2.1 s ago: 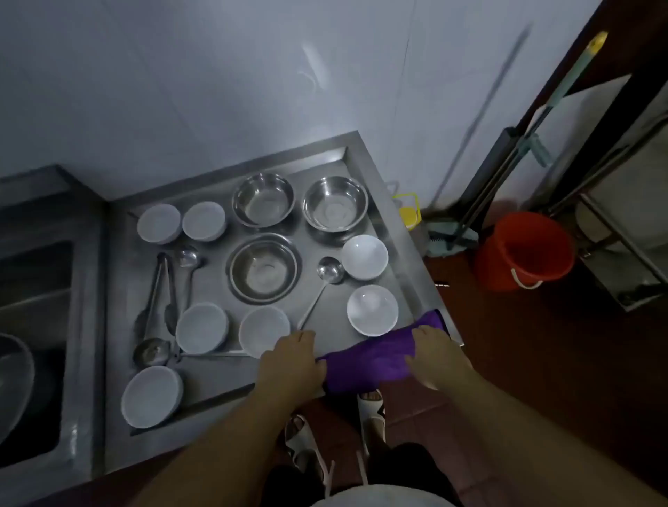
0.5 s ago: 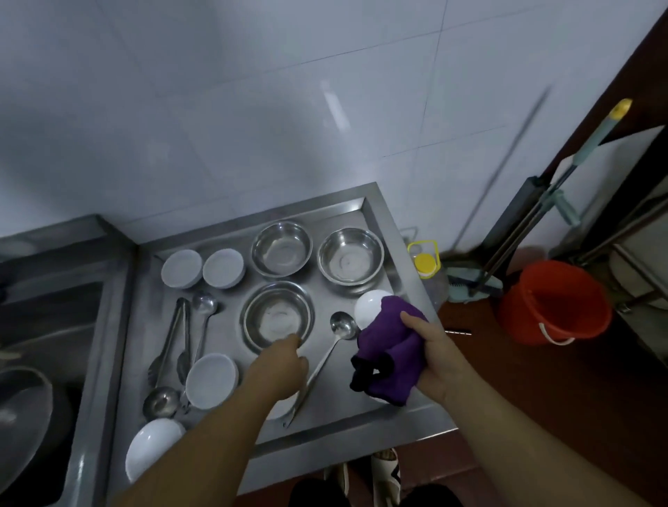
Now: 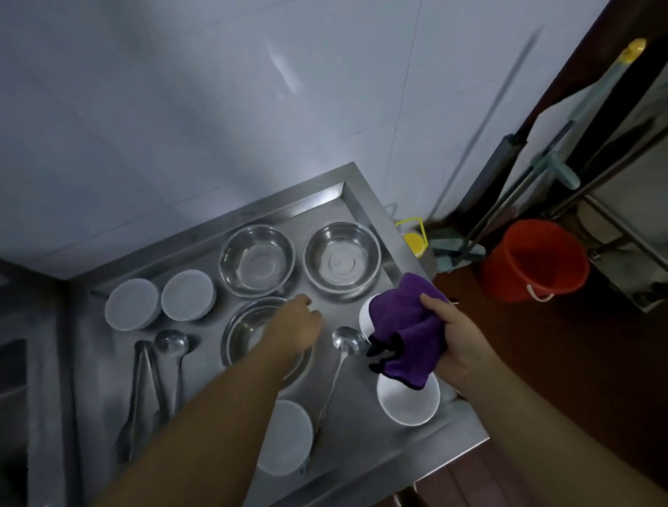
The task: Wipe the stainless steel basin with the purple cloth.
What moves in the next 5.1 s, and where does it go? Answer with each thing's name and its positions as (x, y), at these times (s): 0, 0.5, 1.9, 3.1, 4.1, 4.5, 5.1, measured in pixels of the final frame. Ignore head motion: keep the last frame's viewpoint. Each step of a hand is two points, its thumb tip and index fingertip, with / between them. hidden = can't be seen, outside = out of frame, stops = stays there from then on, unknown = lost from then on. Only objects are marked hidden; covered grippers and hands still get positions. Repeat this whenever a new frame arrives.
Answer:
purple cloth: (407, 329) (407, 326) (199, 372) (75, 348) (106, 330) (111, 363) (206, 496)
stainless steel basin: (342, 258) (340, 256) (289, 431) outside outside hidden outside
left hand: (312, 312)/(308, 301) (323, 284)/(323, 292) (218, 434)/(257, 384) outside outside outside outside
right hand: (415, 299)/(402, 298) (421, 299)/(411, 292) (217, 454)/(144, 411) (70, 328)/(78, 325) (7, 380)/outside (70, 415)/(118, 346) outside/(45, 393)

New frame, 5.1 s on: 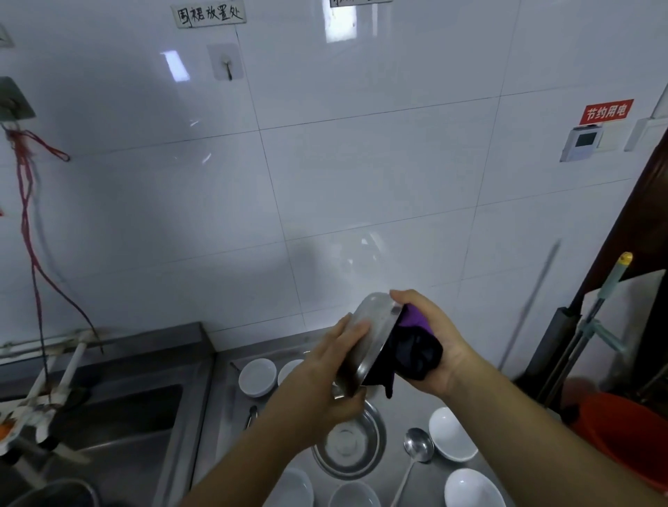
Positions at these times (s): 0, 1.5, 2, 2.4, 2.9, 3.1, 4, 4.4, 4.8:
purple cloth: (409, 345) (357, 340) (362, 333) (392, 315) (349, 342) (363, 334) (347, 349) (378, 359) (372, 401)
stainless steel basin: (367, 343) (342, 337) (350, 349) (345, 323) (324, 301) (330, 305) (321, 325) (316, 341) (302, 377)
left hand: (372, 398)/(364, 322) (320, 317)/(345, 324) (324, 323)/(348, 340) (310, 314)/(339, 341) (305, 296)/(330, 292) (309, 297)/(339, 299) (303, 326)/(332, 333) (343, 388)/(350, 384) (315, 435)/(327, 416)
right hand: (387, 291)/(367, 317) (344, 352)/(338, 316) (352, 320)/(338, 299) (395, 279)/(374, 285) (369, 309)/(363, 305) (343, 327)/(362, 303) (356, 315)/(341, 317) (364, 305)/(353, 318) (345, 367)/(347, 370)

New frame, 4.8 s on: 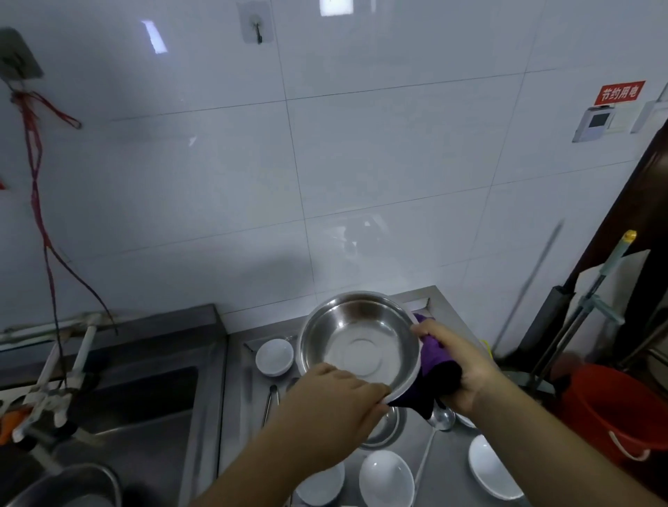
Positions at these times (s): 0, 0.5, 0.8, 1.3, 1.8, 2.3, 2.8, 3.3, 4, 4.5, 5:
purple cloth: (431, 368) (425, 384) (447, 381) (500, 351) (497, 329) (466, 334) (455, 336) (467, 343) (423, 356) (415, 360) (388, 331)
stainless steel basin: (359, 348) (350, 363) (376, 367) (441, 342) (453, 327) (429, 322) (422, 321) stops
stainless steel basin: hidden hidden hidden (363, 335) (363, 335) (363, 335) (363, 335) (363, 335) (364, 343) (359, 353) (372, 341)
left hand: (385, 401)/(386, 384) (299, 359)/(312, 354) (326, 362)/(330, 361) (393, 342)/(397, 344) (419, 336)/(419, 335) (397, 322)/(399, 324) (391, 322)/(392, 327) (381, 333)/(376, 330) (359, 367)/(362, 372) (350, 358)/(351, 360) (363, 343)/(368, 344)
right hand: (403, 336)/(399, 340) (398, 353)/(390, 352) (423, 362)/(426, 353) (483, 338)/(485, 335) (486, 322)/(489, 320) (459, 322)/(465, 327) (452, 324)/(455, 325) (461, 333)/(469, 334) (417, 354)/(421, 347) (402, 358)/(409, 351) (377, 321)/(370, 309)

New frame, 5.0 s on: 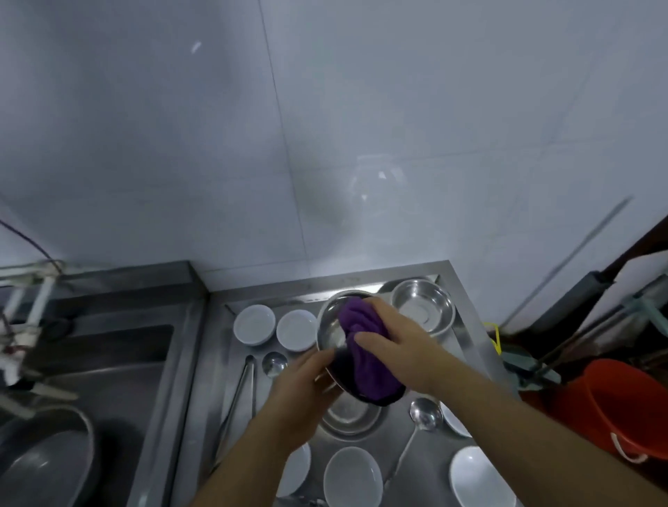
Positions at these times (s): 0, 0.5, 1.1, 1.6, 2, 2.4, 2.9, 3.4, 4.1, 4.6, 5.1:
purple cloth: (368, 348) (384, 354) (397, 350) (328, 314) (319, 294) (299, 317) (345, 328) (389, 342) (391, 398) (390, 414) (323, 364)
stainless steel basin: (353, 343) (407, 359) (388, 310) (354, 333) (324, 306) (347, 336) (341, 320) (351, 337) (359, 330) (290, 308) (317, 320)
left hand: (336, 352)/(346, 348) (393, 384)/(371, 339) (396, 366)/(338, 294) (336, 370)/(299, 300) (312, 353)/(268, 285) (310, 369)/(295, 308) (329, 376)/(289, 307) (356, 417)/(320, 321) (286, 356)/(319, 351) (239, 304)/(269, 292) (289, 329)/(332, 332)
right hand: (354, 335)/(350, 313) (381, 379)/(357, 329) (379, 313)/(392, 328) (311, 313)/(303, 290) (320, 300)/(328, 292) (296, 333)/(292, 289) (346, 332)/(357, 327) (380, 293)/(346, 302) (405, 320)/(375, 312) (404, 346)/(376, 363) (307, 415)/(300, 347)

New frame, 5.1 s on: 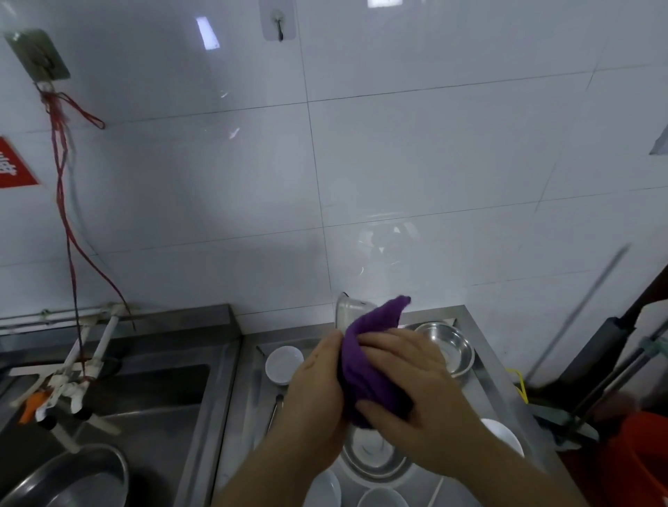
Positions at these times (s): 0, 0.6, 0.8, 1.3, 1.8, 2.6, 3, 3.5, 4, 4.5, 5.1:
purple cloth: (367, 358) (366, 351) (381, 315) (369, 366) (353, 336) (384, 353) (405, 384) (392, 428) (431, 445) (531, 424) (512, 375)
stainless steel basin: (357, 335) (361, 382) (360, 368) (336, 332) (355, 362) (328, 334) (337, 370) (327, 381) (354, 392) (460, 386) (462, 351)
left hand: (340, 335)/(371, 339) (329, 343)/(362, 342) (323, 339)/(351, 347) (305, 318)/(334, 319) (342, 334)/(371, 336) (352, 368)/(369, 374) (355, 426)/(374, 401) (279, 372)/(287, 352) (307, 371)/(316, 357) (408, 375)/(417, 377) (423, 349)/(423, 344)
right hand: (357, 397)/(351, 345) (360, 321)/(353, 302) (391, 280)/(390, 263) (385, 330)/(375, 323) (347, 329)/(346, 300) (378, 308)/(360, 321) (387, 330)/(374, 341) (392, 385)/(377, 380) (422, 409)/(418, 396) (514, 396)/(511, 385) (500, 360)/(501, 353)

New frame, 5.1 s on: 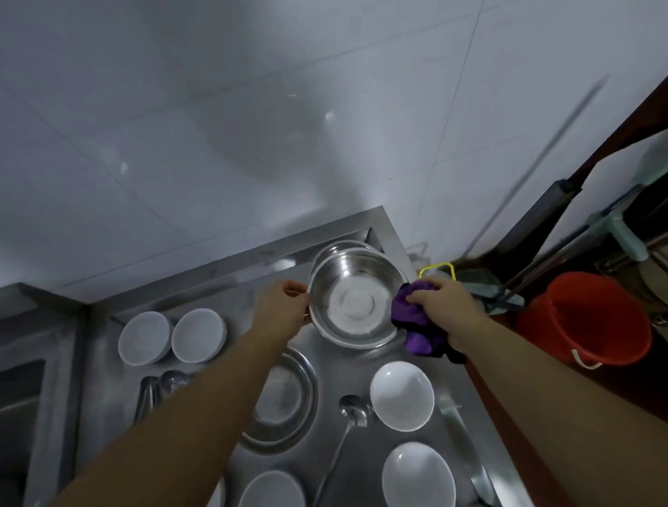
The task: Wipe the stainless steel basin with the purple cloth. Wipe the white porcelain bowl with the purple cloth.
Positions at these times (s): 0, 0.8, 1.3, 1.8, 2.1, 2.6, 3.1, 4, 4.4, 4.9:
purple cloth: (422, 319) (400, 295) (422, 324) (440, 401) (451, 414) (410, 399) outside outside hidden hidden
stainless steel basin: (357, 298) (348, 275) stops
white porcelain bowl: (402, 395) (402, 395) (402, 395) (399, 394) (405, 391) (341, 384) outside hidden hidden hidden
left hand: (308, 301)/(307, 295) (304, 276)/(311, 272) (329, 330)/(334, 325) (377, 385)/(370, 384) (377, 383)/(375, 388) (319, 398)/(324, 389) outside/(188, 462) outside unknown
right hand: (408, 299)/(408, 292) (387, 277)/(393, 273) (410, 303)/(416, 297) (433, 378)/(436, 364) (446, 391)/(446, 380) (394, 375)/(409, 348) outside/(99, 497) outside unknown

